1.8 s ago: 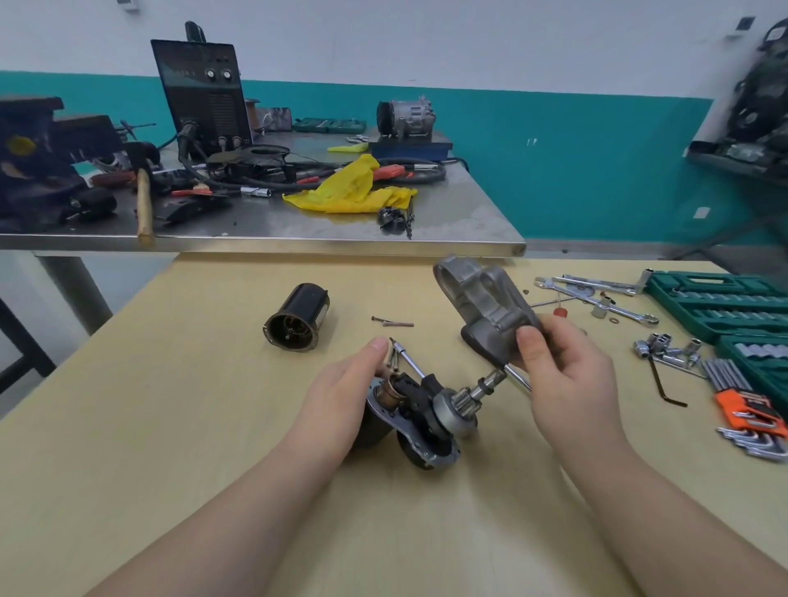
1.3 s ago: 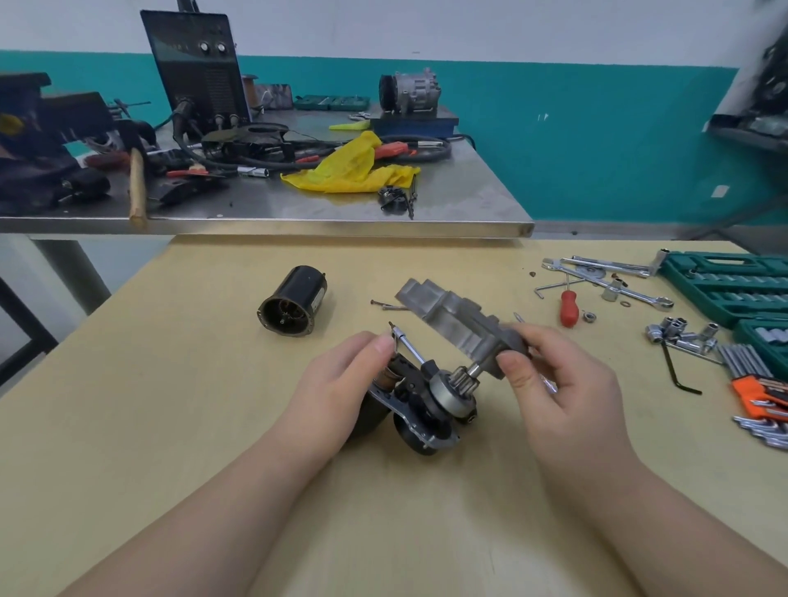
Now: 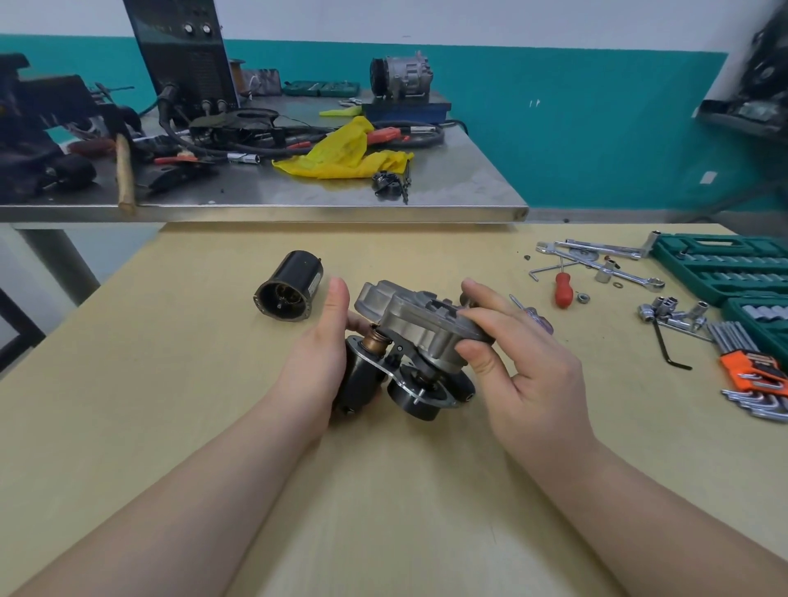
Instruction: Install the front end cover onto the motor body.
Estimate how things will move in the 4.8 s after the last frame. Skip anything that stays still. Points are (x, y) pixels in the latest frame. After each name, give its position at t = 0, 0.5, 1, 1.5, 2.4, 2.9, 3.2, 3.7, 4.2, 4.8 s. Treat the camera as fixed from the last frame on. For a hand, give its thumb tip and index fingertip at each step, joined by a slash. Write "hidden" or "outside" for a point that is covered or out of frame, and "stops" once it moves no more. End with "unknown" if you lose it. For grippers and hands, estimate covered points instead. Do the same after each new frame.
gray metal front end cover: (419, 320) (401, 340) (401, 341) (398, 340) (408, 359) (409, 378) (421, 379) (384, 403) (382, 423) (392, 438)
starter motor body with pinion shaft: (396, 379) (387, 377) (387, 378) (385, 377) (400, 381) (413, 387) (425, 382) (381, 397) (376, 412) (383, 424)
long bolt: (378, 288) (378, 288) (378, 288) (378, 288) (378, 288) (378, 288) (378, 288) (378, 288) (378, 288) (364, 276)
left hand: (340, 271)/(381, 327) (334, 270)/(385, 325) (335, 270)/(386, 324) (334, 269)/(386, 322) (328, 282)/(377, 324) (342, 311)/(368, 356) (345, 303)/(384, 336) (344, 319)/(362, 336) (370, 341)/(373, 352) (391, 326)/(392, 366)
right hand: (469, 336)/(459, 315) (447, 345)/(444, 327) (448, 349)/(445, 327) (445, 352)/(443, 331) (467, 325)/(425, 327) (453, 344)/(412, 348) (458, 347)/(418, 349) (414, 391)/(381, 371) (444, 288)/(427, 289) (395, 280)/(383, 286)

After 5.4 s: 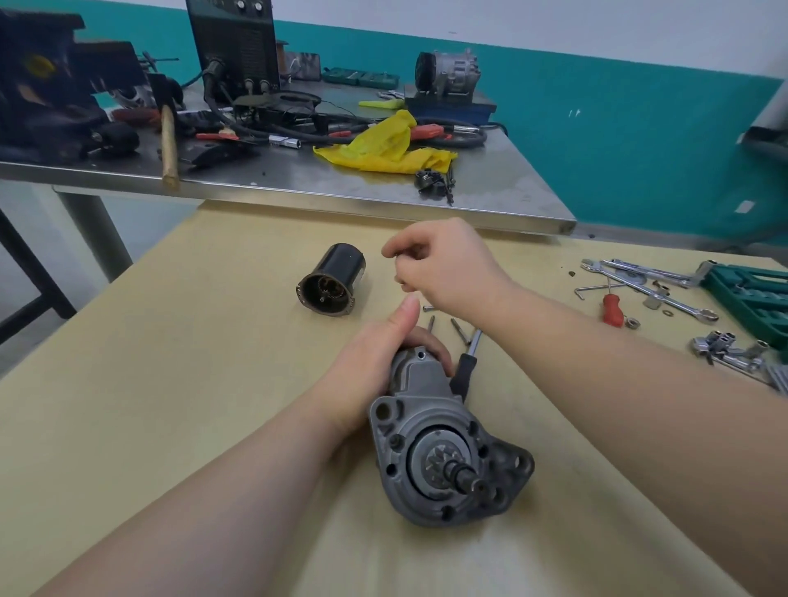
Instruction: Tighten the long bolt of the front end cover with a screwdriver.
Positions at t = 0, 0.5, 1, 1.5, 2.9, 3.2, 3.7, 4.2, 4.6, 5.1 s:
gray metal front end cover: (440, 449) (439, 455) (440, 456) (431, 465) (440, 460) (442, 459) (448, 453) (456, 408) stops
starter motor body with pinion shaft: (431, 431) (438, 446) (440, 448) (432, 455) (437, 450) (439, 450) (445, 444) (450, 411) stops
long bolt: (401, 262) (443, 361) (445, 358) hidden hidden hidden hidden hidden hidden hidden
black-handled screwdriver: (467, 363) hidden hidden hidden (474, 381) (527, 325) (555, 290) (581, 302) (586, 313) (582, 313)
left hand: (415, 294)/(448, 371) (422, 295)/(458, 371) (438, 302)/(457, 367) (435, 353)/(442, 360) (443, 339)/(449, 380) (442, 338)/(447, 378) (450, 333)/(442, 375) (426, 305)/(434, 351) (431, 303)/(415, 354) (434, 304)/(417, 354)
right hand: (408, 259)/(382, 254) (458, 353)/(451, 354) (469, 347)/(459, 352) (445, 363)/(436, 355) (473, 391)/(447, 386) (526, 344)/(505, 315) (541, 296)/(566, 276) (574, 307)/(638, 262) (577, 310)/(648, 265) (573, 311)/(634, 265)

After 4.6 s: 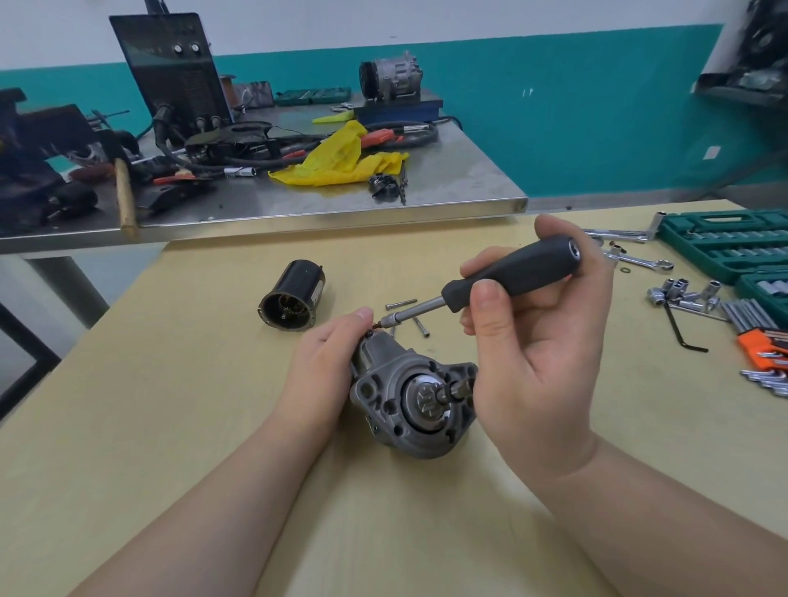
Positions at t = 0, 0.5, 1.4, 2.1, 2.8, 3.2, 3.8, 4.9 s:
black-handled screwdriver: (478, 286) (473, 286) (458, 296) (460, 277) (451, 277) (453, 277) (455, 280) (447, 277)
left hand: (369, 302)/(370, 353) (372, 302)/(371, 352) (346, 288)/(390, 337) (351, 293)/(389, 339) (368, 298)/(378, 354) (371, 300)/(373, 352) (366, 301)/(376, 353) (368, 302)/(384, 348)
right hand: (482, 284)/(531, 232) (477, 286)/(519, 234) (466, 287)/(525, 193) (491, 270)/(534, 201) (491, 274)/(519, 206) (488, 272)/(528, 210) (502, 267)/(530, 211) (501, 279)/(500, 218)

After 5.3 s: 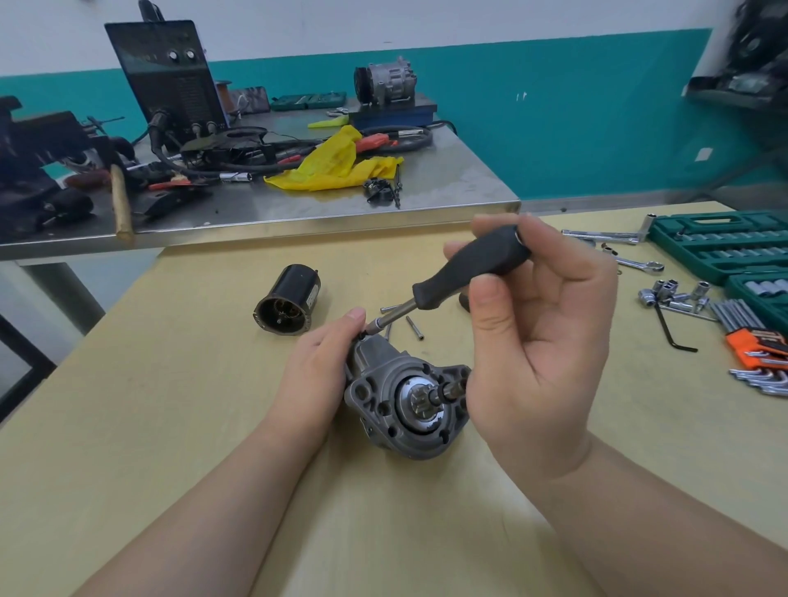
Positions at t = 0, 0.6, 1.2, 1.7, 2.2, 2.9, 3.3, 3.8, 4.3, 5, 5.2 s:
right hand: (481, 280)/(505, 235) (476, 277)/(504, 231) (469, 276)/(512, 223) (471, 277)/(513, 226) (492, 273)/(508, 212) (459, 282)/(490, 227) (495, 272)/(525, 202) (489, 276)/(510, 201) (460, 265)/(496, 213) (450, 270)/(483, 221) (480, 272)/(480, 205)

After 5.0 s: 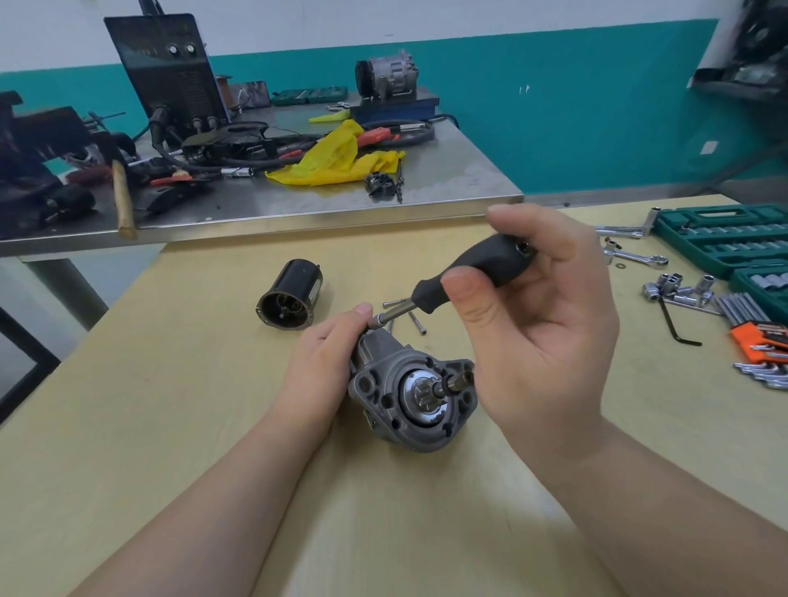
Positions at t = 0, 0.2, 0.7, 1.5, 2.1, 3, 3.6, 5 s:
black-handled screwdriver: (447, 283) (440, 279) (444, 279) (430, 286) (442, 285) (445, 279) (441, 284) (445, 277)
right hand: (454, 262)/(488, 212) (485, 263)/(485, 195) (490, 252)/(491, 197) (455, 279)/(475, 206) (475, 267)/(498, 204) (478, 260)/(500, 187) (480, 264)/(500, 188) (456, 259)/(488, 198)

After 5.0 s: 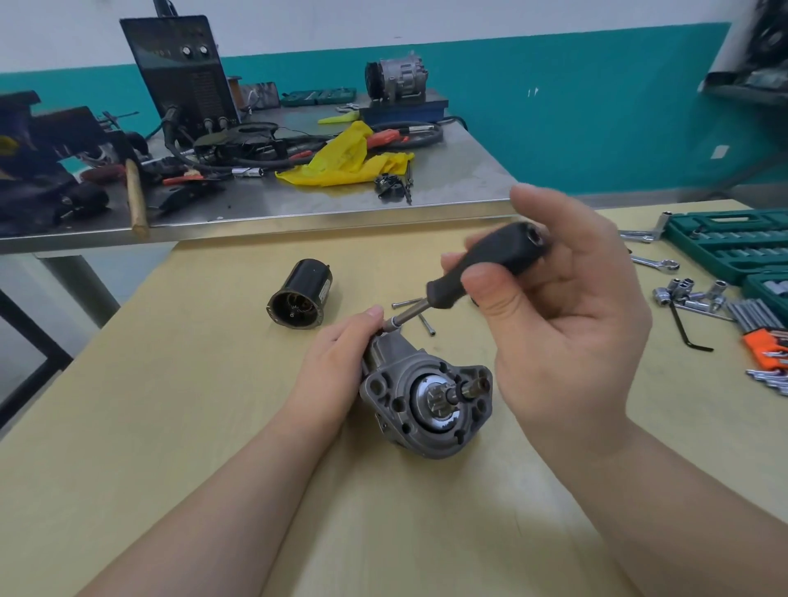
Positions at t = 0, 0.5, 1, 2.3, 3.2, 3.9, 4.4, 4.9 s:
gray metal front end cover: (425, 398) (425, 399) (423, 403) (422, 412) (425, 422) (370, 388) (380, 333) (413, 300)
starter motor body with pinion shaft: (420, 401) (420, 403) (418, 406) (418, 412) (420, 421) (364, 391) (380, 385) (424, 393)
black-handled screwdriver: (461, 278) (452, 280) (450, 279) (453, 277) (534, 256) (461, 331) hidden hidden
left hand: (380, 302)/(390, 349) (371, 294)/(405, 332) (372, 293)/(402, 341) (381, 296)/(400, 341) (400, 313)/(403, 363) (341, 305)/(354, 335) (343, 305)/(394, 337) (420, 332)/(456, 377)
right hand: (472, 261)/(505, 200) (482, 264)/(491, 196) (481, 275)/(500, 186) (435, 280)/(464, 188) (560, 219)/(615, 173) (490, 361)/(480, 364) (409, 358)/(415, 257) (457, 277)/(419, 288)

